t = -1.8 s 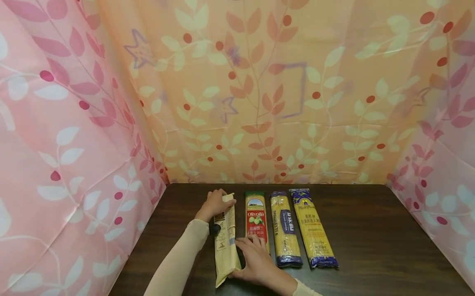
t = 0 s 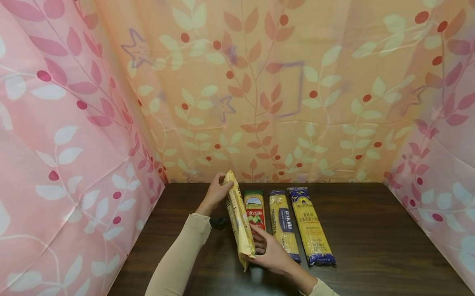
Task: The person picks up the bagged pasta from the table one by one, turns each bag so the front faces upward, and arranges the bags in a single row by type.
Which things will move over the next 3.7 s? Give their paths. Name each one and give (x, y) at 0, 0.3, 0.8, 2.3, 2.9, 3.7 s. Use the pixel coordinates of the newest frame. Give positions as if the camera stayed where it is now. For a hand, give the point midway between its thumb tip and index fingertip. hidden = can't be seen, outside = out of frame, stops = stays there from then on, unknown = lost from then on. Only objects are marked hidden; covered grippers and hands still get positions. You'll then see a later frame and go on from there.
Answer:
pale yellow pasta bag: (239, 220) (240, 221) (239, 219) (233, 227) (226, 223) (225, 223)
left hand: (230, 180) (231, 181) (230, 185) (227, 190) stops
right hand: (244, 239) (245, 238) (246, 241) (238, 244) (226, 241) (224, 240)

